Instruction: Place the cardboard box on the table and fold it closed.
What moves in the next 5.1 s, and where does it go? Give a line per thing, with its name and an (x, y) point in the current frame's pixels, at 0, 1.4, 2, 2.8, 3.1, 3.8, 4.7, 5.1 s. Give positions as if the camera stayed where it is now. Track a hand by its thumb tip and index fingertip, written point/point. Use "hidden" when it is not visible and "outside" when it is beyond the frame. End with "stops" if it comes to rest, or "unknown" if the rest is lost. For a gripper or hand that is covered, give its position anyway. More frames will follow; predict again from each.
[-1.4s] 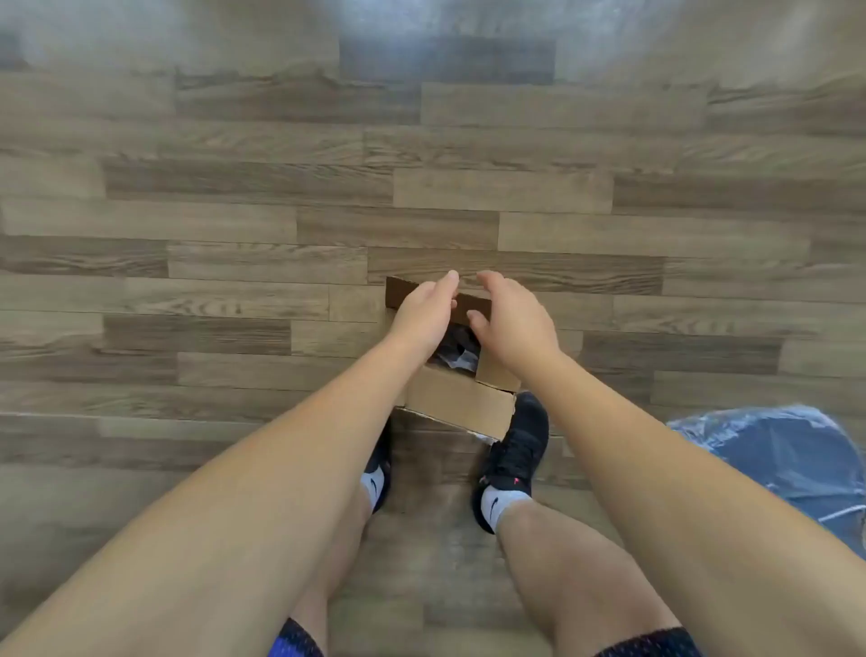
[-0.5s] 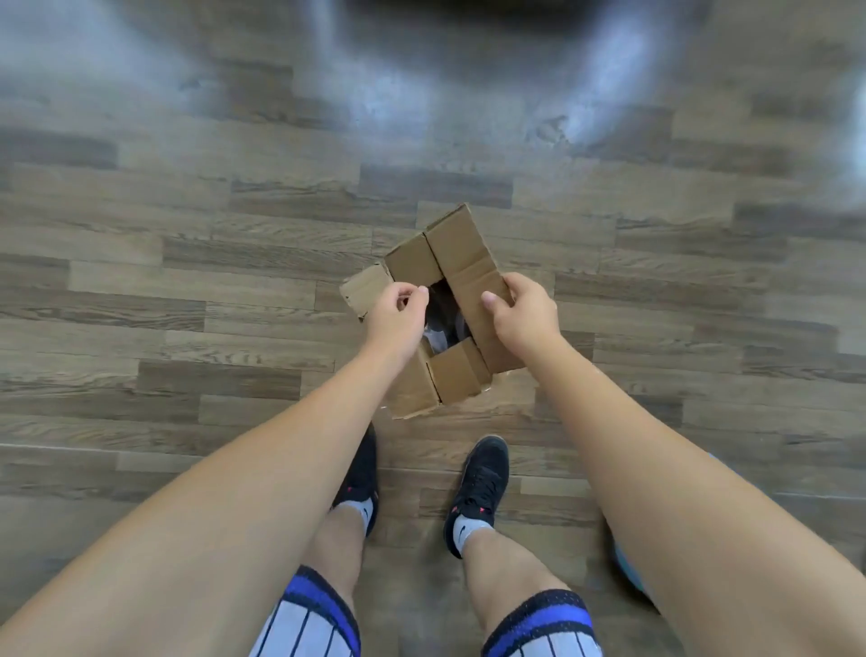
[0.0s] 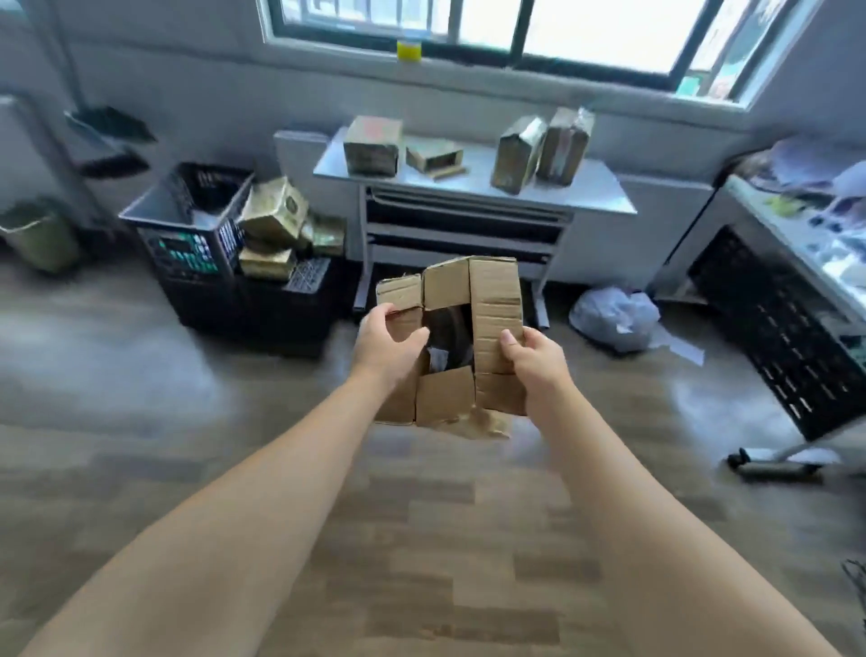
small brown cardboard box: (449, 344) (490, 136) (479, 99) (493, 74) (487, 93) (463, 89) (478, 108) (480, 104)
left hand: (424, 328)/(395, 306) (460, 98)/(442, 72) (449, 73)/(441, 61) (468, 64)/(466, 59) (464, 81)/(463, 78) (440, 85)/(439, 82) (454, 88)/(452, 93) (458, 85)/(455, 83)
right hand: (499, 334)/(493, 338) (533, 123)/(530, 123) (511, 75)/(510, 78) (515, 56)/(514, 59) (507, 77)/(506, 81) (481, 73)/(481, 75) (500, 93)/(497, 96) (501, 93)/(494, 95)

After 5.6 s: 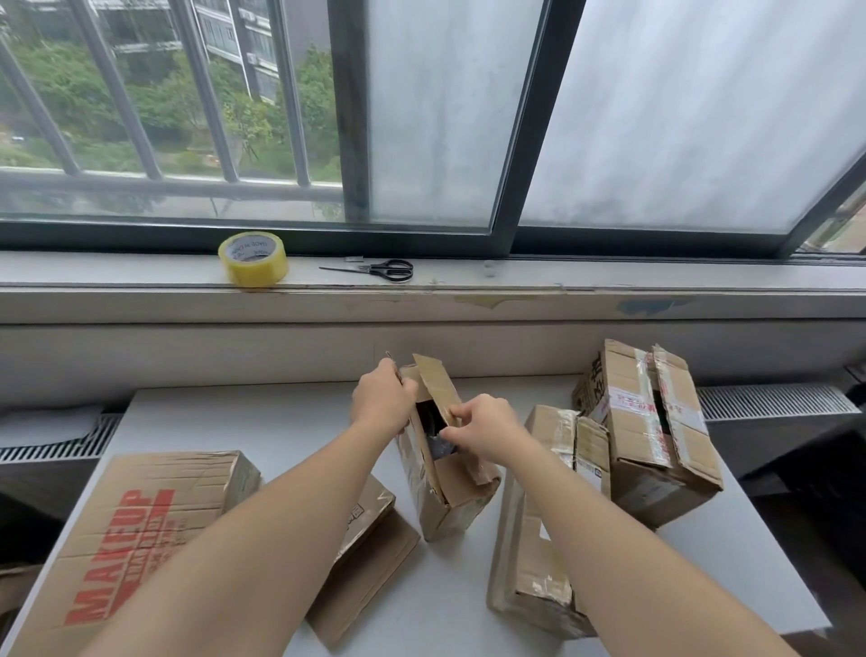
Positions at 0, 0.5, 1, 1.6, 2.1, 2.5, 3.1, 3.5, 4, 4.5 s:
small brown cardboard box: (447, 458) (440, 457) (435, 453) (430, 453) (434, 451) (424, 455) (413, 432) (378, 419) stops
left hand: (403, 378)/(397, 387) (411, 370)/(395, 384) (422, 393)/(418, 383) (419, 419)/(413, 390) (405, 419)/(409, 393) (383, 464)/(398, 411) (380, 437)/(380, 385) (347, 415)/(348, 371) (358, 413)/(349, 367) (334, 379)/(341, 365)
right hand: (441, 431)/(445, 422) (437, 430)/(429, 419) (455, 444)/(434, 408) (433, 444)/(439, 424) (444, 438)/(444, 422) (445, 425)/(427, 398) (424, 445)/(416, 382) (392, 422)/(381, 368) (386, 420)/(379, 367) (352, 382)/(364, 365)

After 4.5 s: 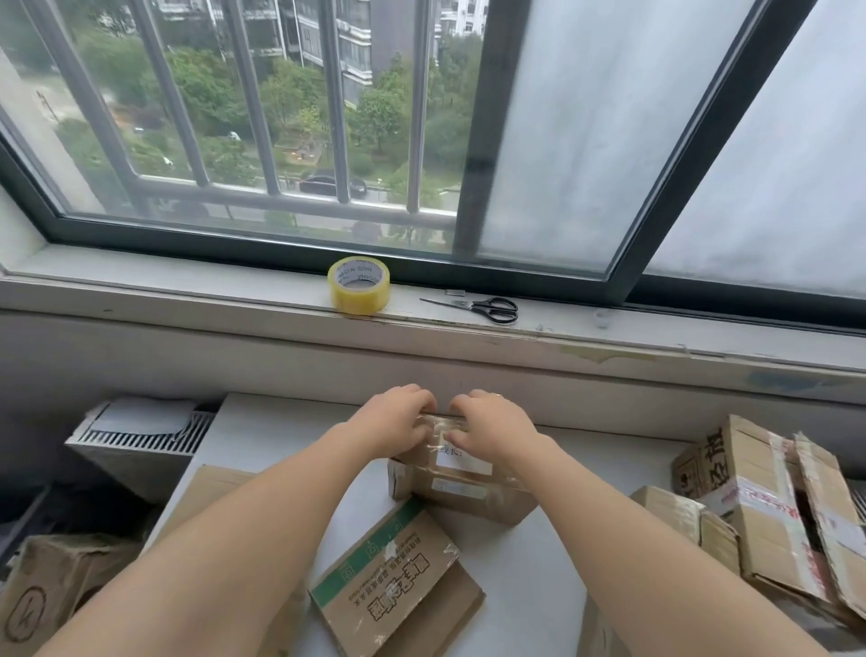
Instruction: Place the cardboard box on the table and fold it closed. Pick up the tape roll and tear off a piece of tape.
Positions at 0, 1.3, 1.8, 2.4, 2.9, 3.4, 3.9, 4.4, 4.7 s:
yellow tape roll: (359, 284) (357, 277) (376, 274) (395, 282) (387, 278) (373, 280) (376, 292) (378, 279) (375, 279)
left hand: (427, 423)/(433, 406) (342, 258)/(333, 235) (360, 231)/(374, 252) (390, 281)/(391, 236) (394, 293)/(385, 231) (395, 282)/(382, 240) (385, 245)/(390, 250) (387, 223)/(396, 231) (381, 249)/(393, 248)
right hand: (446, 429)/(456, 410) (351, 255)/(356, 276) (358, 299)/(365, 287) (396, 252)/(388, 276) (392, 254)/(375, 236) (371, 253)/(373, 250) (354, 337)/(373, 240) (347, 307)/(374, 229) (345, 299)/(371, 241)

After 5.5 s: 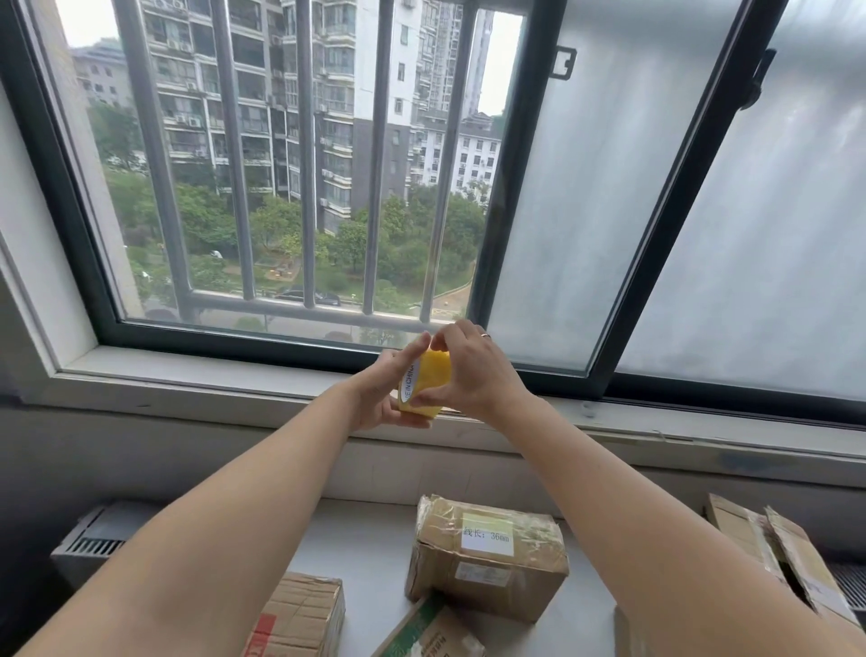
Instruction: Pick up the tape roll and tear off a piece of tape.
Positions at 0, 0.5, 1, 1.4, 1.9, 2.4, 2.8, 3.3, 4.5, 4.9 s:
left hand: (438, 339)/(432, 365) (412, 313)/(441, 356) (443, 357)/(453, 371) (444, 360)/(433, 360) (431, 381)/(430, 377) (426, 397)/(422, 385) (434, 398)/(433, 394) (437, 389)/(436, 384) (439, 383)/(432, 379) (431, 386)/(432, 383)
right hand: (411, 402)/(434, 346) (406, 406)/(423, 338) (402, 371)/(418, 342) (409, 411)/(435, 344) (401, 386)/(425, 347) (414, 397)/(428, 359) (410, 420)/(428, 343) (412, 395)/(432, 338) (414, 386)/(439, 342) (419, 375)/(440, 343)

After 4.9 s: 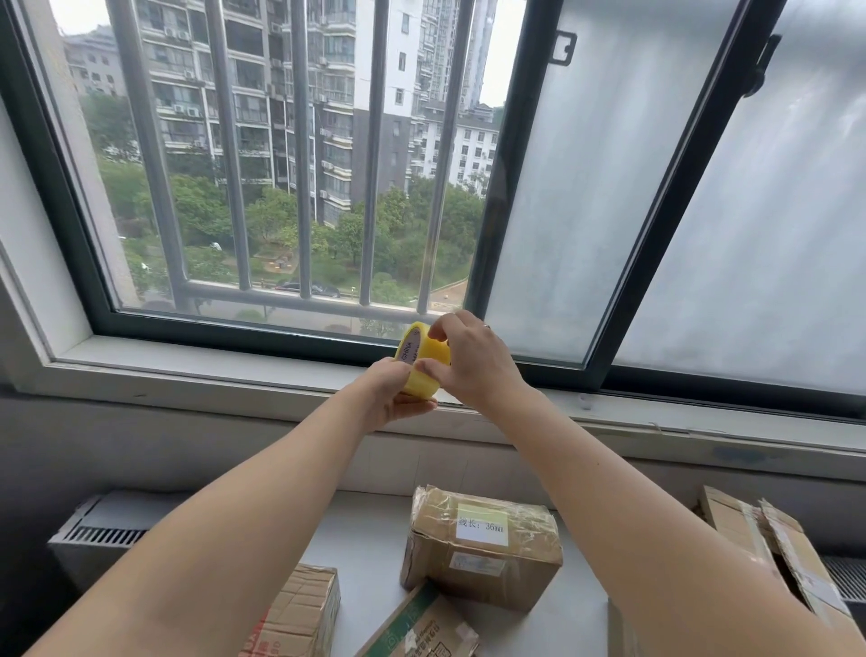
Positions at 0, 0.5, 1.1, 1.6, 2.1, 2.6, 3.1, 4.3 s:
yellow tape roll: (422, 360) (433, 359) (428, 348) (439, 385) (433, 365) (440, 359) (435, 354) (432, 360)
left hand: (426, 376)/(428, 374) (437, 378)/(443, 381) (440, 369)/(449, 373) (430, 393)/(428, 418) (414, 297)/(428, 338) (418, 319)/(440, 337) (413, 325)/(431, 338) (394, 313)/(425, 334)
right hand: (413, 365)/(435, 333) (421, 369)/(442, 329) (435, 371)/(446, 339) (442, 370)/(417, 351) (422, 364)/(432, 329) (448, 316)/(457, 322) (431, 325)/(450, 315) (435, 345)/(443, 323)

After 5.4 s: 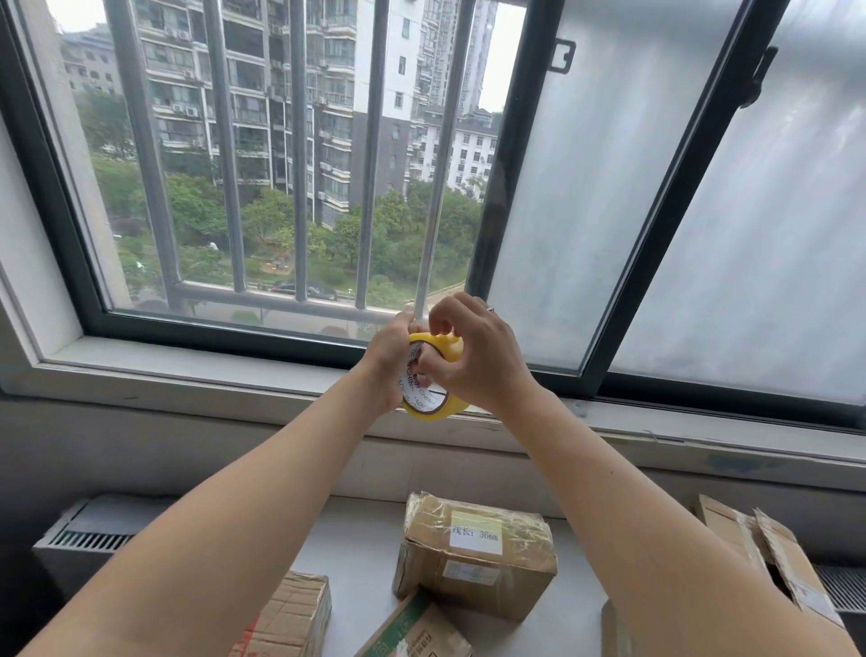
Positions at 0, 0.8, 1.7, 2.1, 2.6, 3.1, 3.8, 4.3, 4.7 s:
yellow tape roll: (433, 375) (425, 366) (418, 355) (437, 360) (424, 362) (428, 367) (429, 375) (420, 364) (419, 367)
left hand: (408, 311)/(429, 339) (396, 318)/(421, 342) (389, 318)/(403, 338) (425, 327)/(441, 335) (406, 295)/(416, 340) (428, 299)/(431, 337) (432, 318)/(439, 332) (404, 319)/(418, 327) (410, 326)/(424, 332)
right hand: (429, 347)/(440, 334) (424, 348)/(440, 330) (415, 351)/(433, 324) (438, 329)/(445, 315) (428, 336)/(434, 319) (429, 330)/(438, 321) (424, 341)/(434, 330) (419, 313)/(433, 323) (424, 341)/(414, 351)

